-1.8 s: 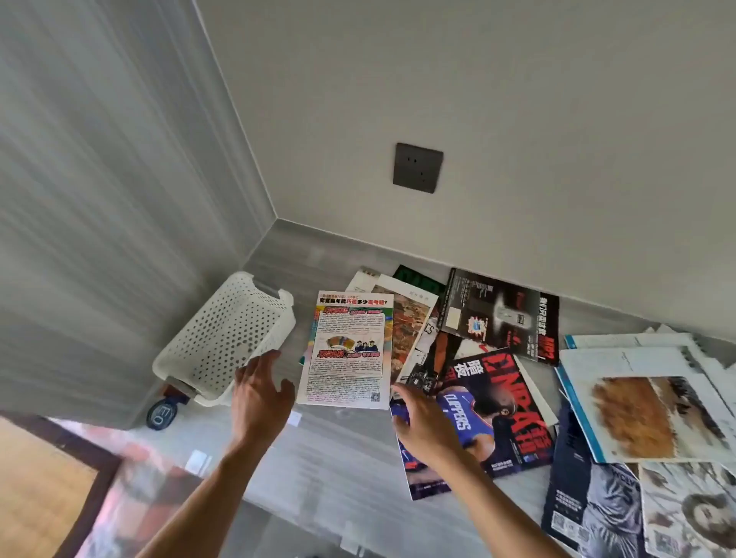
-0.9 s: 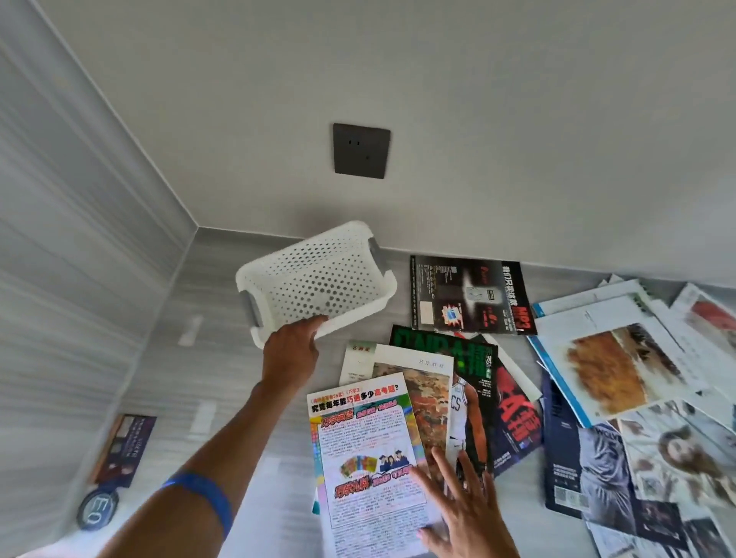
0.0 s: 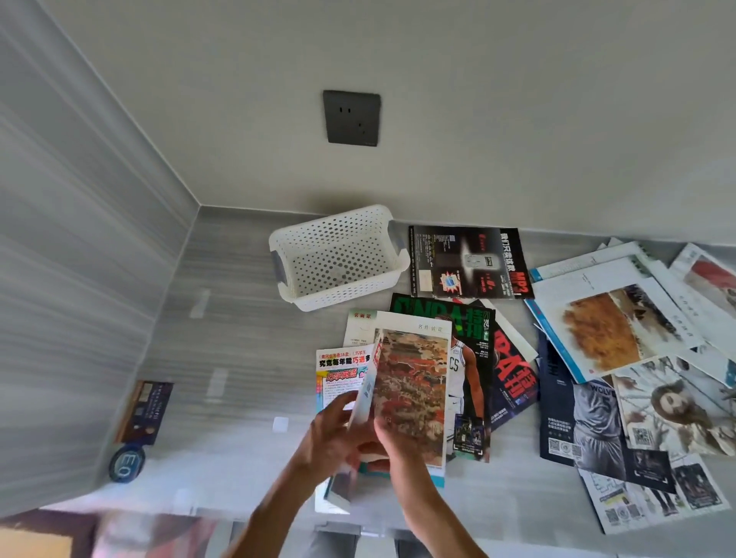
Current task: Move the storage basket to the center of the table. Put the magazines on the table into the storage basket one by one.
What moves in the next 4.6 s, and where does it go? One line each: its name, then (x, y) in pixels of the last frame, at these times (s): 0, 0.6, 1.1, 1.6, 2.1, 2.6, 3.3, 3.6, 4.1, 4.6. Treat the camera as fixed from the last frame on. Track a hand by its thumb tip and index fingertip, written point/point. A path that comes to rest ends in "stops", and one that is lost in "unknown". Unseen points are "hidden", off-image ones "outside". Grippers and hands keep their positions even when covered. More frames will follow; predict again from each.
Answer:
Special Focus magazine with red sunset cover: (354, 420) (341, 273) (321, 194) (317, 222) (326, 218) (326, 218) hidden hidden hidden hidden
white magazine with pink landscape cover: (408, 391) (408, 391) (408, 391) (408, 391) (385, 382) (346, 302) (322, 210) (322, 220) (329, 219) (329, 219)
NBA magazine with green Celtics cover: (466, 362) (466, 362) (466, 362) (466, 362) (466, 362) (466, 362) (466, 362) (466, 362) (427, 362) (380, 320)
left hand: (379, 431)/(375, 406) (298, 304)/(301, 283) (283, 222)/(286, 214) (298, 247)/(293, 233) (401, 406)/(388, 373) (342, 344)/(344, 325) (285, 236)/(290, 217) (304, 271)/(302, 253) (446, 404)/(433, 364) (356, 344)/(363, 318)
right hand: (370, 422)/(354, 434) (394, 303)/(389, 294) (374, 220)/(364, 218) (389, 249)/(384, 239) (419, 385)/(436, 359) (393, 336)/(396, 312) (385, 232)/(375, 226) (415, 264)/(410, 258) (466, 349)/(459, 356) (424, 334)/(420, 325)

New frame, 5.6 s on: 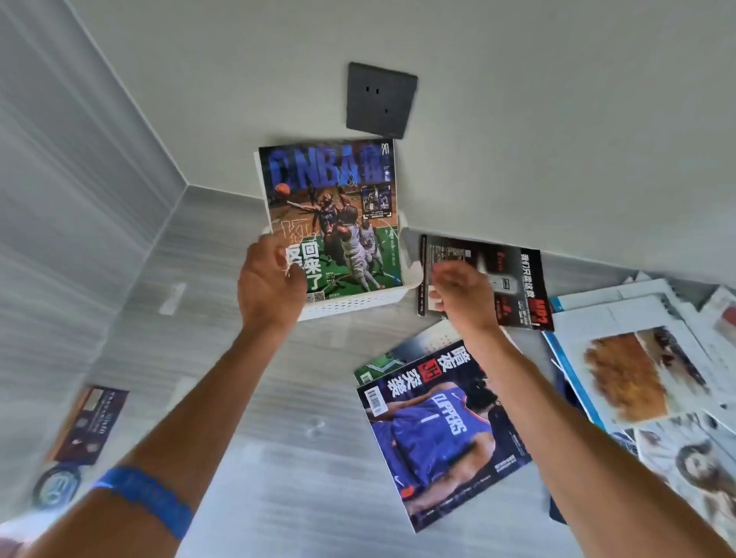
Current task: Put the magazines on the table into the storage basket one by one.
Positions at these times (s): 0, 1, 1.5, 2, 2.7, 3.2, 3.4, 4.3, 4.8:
NBA magazine with green Celtics cover: (331, 221) (354, 223) hidden hidden hidden hidden hidden hidden hidden
NBA magazine with Clippers cover and white number 3 cover: (446, 431) (410, 374) (385, 223) (336, 219) (341, 230) (341, 230) (341, 230) (341, 230) hidden
white magazine with green landscape cover: (408, 351) (408, 351) (408, 351) (408, 351) (408, 351) (464, 404) (462, 410) (343, 185) (391, 164)
left hand: (298, 265)/(290, 250) (428, 417)/(452, 381) (296, 227)/(296, 197) (280, 224)/(278, 210) (400, 390)/(414, 369) (414, 398)/(393, 347) (408, 398)/(389, 364) (289, 236)/(289, 219) (356, 327)/(363, 313)
right hand: (430, 283)/(427, 272) (459, 392)/(450, 393) (441, 247)/(439, 243) (396, 219)/(389, 222) (458, 363)/(461, 341) (487, 437)/(501, 430) (495, 434)/(503, 425) (404, 215)/(399, 204) (446, 307)/(446, 287)

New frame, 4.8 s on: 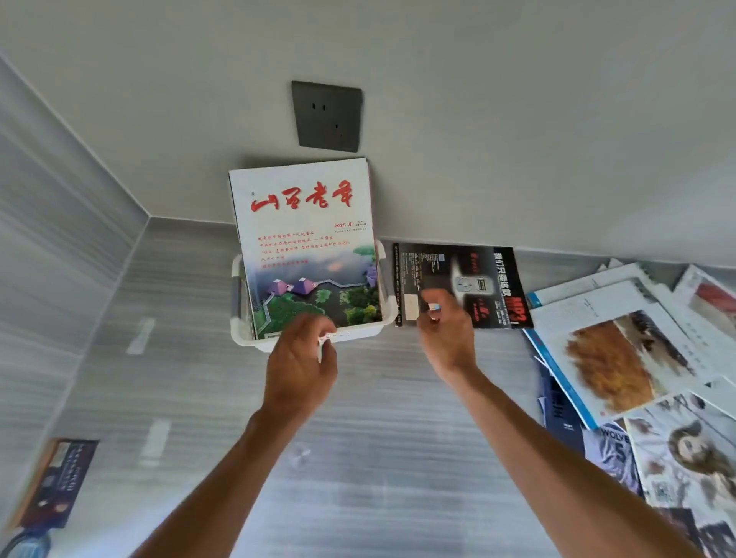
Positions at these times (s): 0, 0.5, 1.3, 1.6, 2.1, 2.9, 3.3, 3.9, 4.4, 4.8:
English magazine with woman on cover and black MP3 ad back: (462, 284) (461, 286) (487, 285) (380, 225) (301, 255) (308, 259) stops
white magazine with autumn forest cover: (619, 354) (619, 354) (619, 354) (619, 354) (619, 354) (619, 354) (610, 352) (472, 343) (395, 367) (300, 211)
left hand: (328, 347)/(334, 332) (433, 375)/(436, 332) (418, 334)/(421, 326) (322, 289)/(337, 280) (258, 301)/(250, 272) (473, 438)/(475, 396) (537, 455)/(541, 418) (457, 423)/(462, 400) (319, 383)/(328, 379) (208, 234)/(210, 226)
right hand: (420, 316)/(418, 296) (512, 321)/(528, 319) (534, 256)/(538, 243) (432, 267)/(433, 250) (342, 286)/(345, 262) (546, 465)/(562, 427) (603, 407)/(606, 419) (521, 390)/(535, 350) (455, 345)/(456, 350) (380, 201)/(370, 204)

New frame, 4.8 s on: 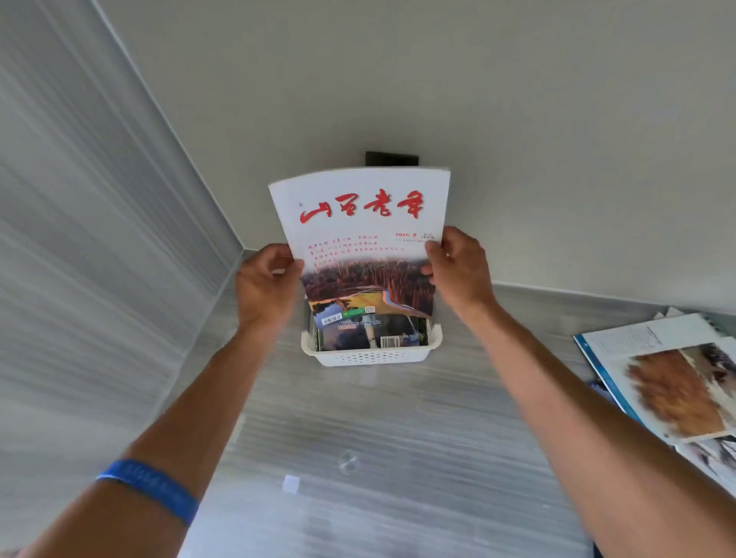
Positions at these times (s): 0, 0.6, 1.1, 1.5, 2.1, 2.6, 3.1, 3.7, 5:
white perforated storage basket: (371, 356) (371, 356) (368, 353) (410, 394) (394, 400) stops
white magazine with autumn forest cover: (366, 247) (367, 277) (364, 278) (396, 310) (403, 315) (403, 315) (403, 315) (403, 315) hidden
white magazine with autumn forest cover: (667, 380) (667, 380) (667, 380) (667, 380) (662, 391) (532, 453) (572, 391) (437, 319) (396, 315)
left hand: (300, 261)/(304, 255) (312, 278)/(313, 272) (343, 314)/(341, 308) (400, 387)/(405, 389) (550, 438)/(577, 434) (592, 543)/(566, 457) (506, 435)/(526, 415) (355, 333)/(360, 321) (345, 322)/(334, 317)
right hand: (430, 241)/(422, 243) (416, 257)/(413, 261) (413, 344)/(412, 333) (451, 398)/(447, 393) (614, 461)/(629, 423) (646, 513)/(644, 492) (601, 434)/(606, 422) (509, 332)/(508, 333) (463, 329)/(454, 320)

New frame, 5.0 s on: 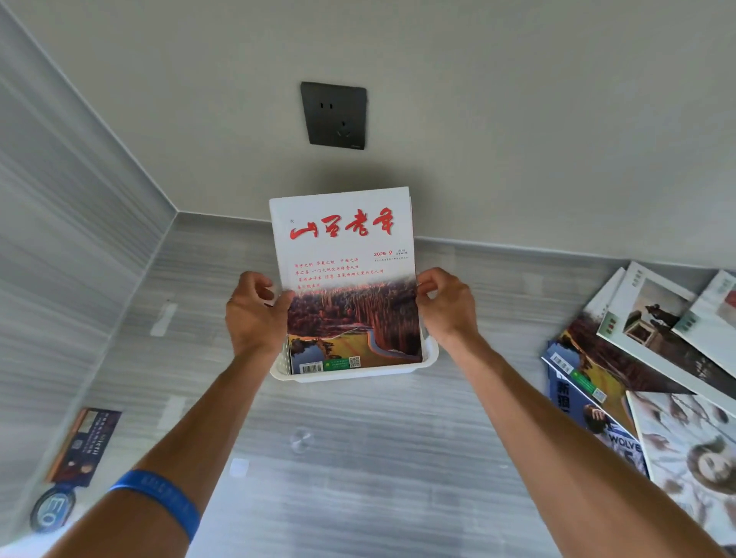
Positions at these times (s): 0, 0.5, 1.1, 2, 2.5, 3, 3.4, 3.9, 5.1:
mystery magazine with woman surrounded by hands: (692, 460) (708, 462) (550, 438) (511, 375) (375, 271) (349, 295) (356, 288) (368, 324) (368, 324)
white magazine with autumn forest cover: (604, 362) (604, 362) (604, 362) (604, 362) (604, 362) (604, 362) (604, 362) (519, 399) (348, 237)
navy NBA magazine with Wolves player: (598, 426) (598, 426) (496, 386) (503, 423) (503, 423) (503, 423) (503, 423) (622, 407) (528, 411)
left hand: (290, 292)/(276, 287) (556, 424)/(567, 405) (515, 461)/(524, 440) (493, 378)/(497, 362) (334, 288)/(338, 269) (297, 306)/(304, 301) (357, 312)/(357, 293) (480, 413)/(459, 375) (280, 289)/(291, 267)
right hand: (423, 294)/(413, 284) (639, 457)/(691, 442) (536, 510)/(544, 453) (592, 382)/(585, 357) (440, 272)/(436, 276) (404, 289)/(390, 289) (499, 346)/(506, 321) (496, 509)/(493, 464) (413, 260)/(404, 259)

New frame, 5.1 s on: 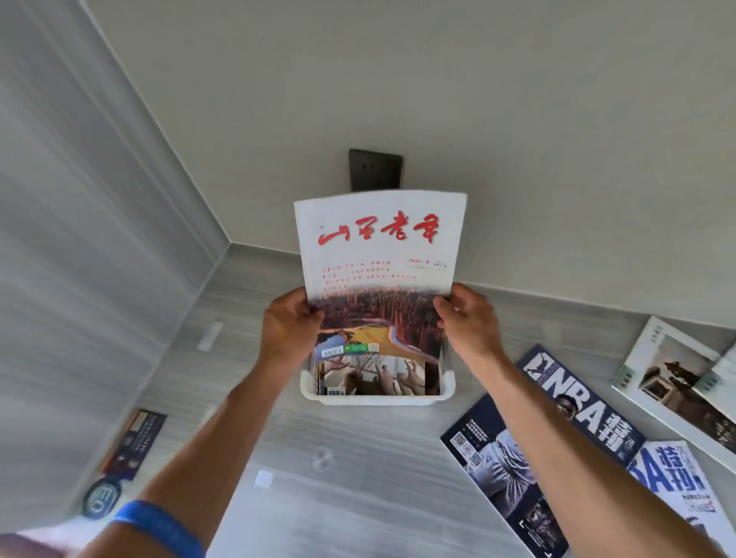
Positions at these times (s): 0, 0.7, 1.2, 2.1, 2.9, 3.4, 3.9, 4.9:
white magazine with autumn forest cover: (379, 276) (378, 314) (378, 314) (378, 314) hidden hidden hidden hidden
navy NBA magazine with Wolves player: (535, 449) (548, 449) (552, 463) (372, 291) (376, 313) (377, 314) (375, 318) (384, 321)
white NBA magazine with blue title: (679, 500) (679, 500) (679, 500) (679, 500) (679, 500) (679, 500) (679, 500) outside
left hand: (318, 317)/(329, 299) (465, 458)/(481, 439) (485, 446)/(481, 446) (322, 337)/(323, 326) (352, 291)/(333, 278) (358, 285)/(342, 259) (352, 291)/(339, 273) (559, 533)/(557, 526)
right hand: (435, 301)/(427, 299) (558, 474)/(583, 471) (584, 502)/(594, 524) (432, 295)/(426, 289) (406, 299)/(416, 284) (412, 282)/(425, 260) (409, 274)/(418, 266) (626, 557)/(647, 527)

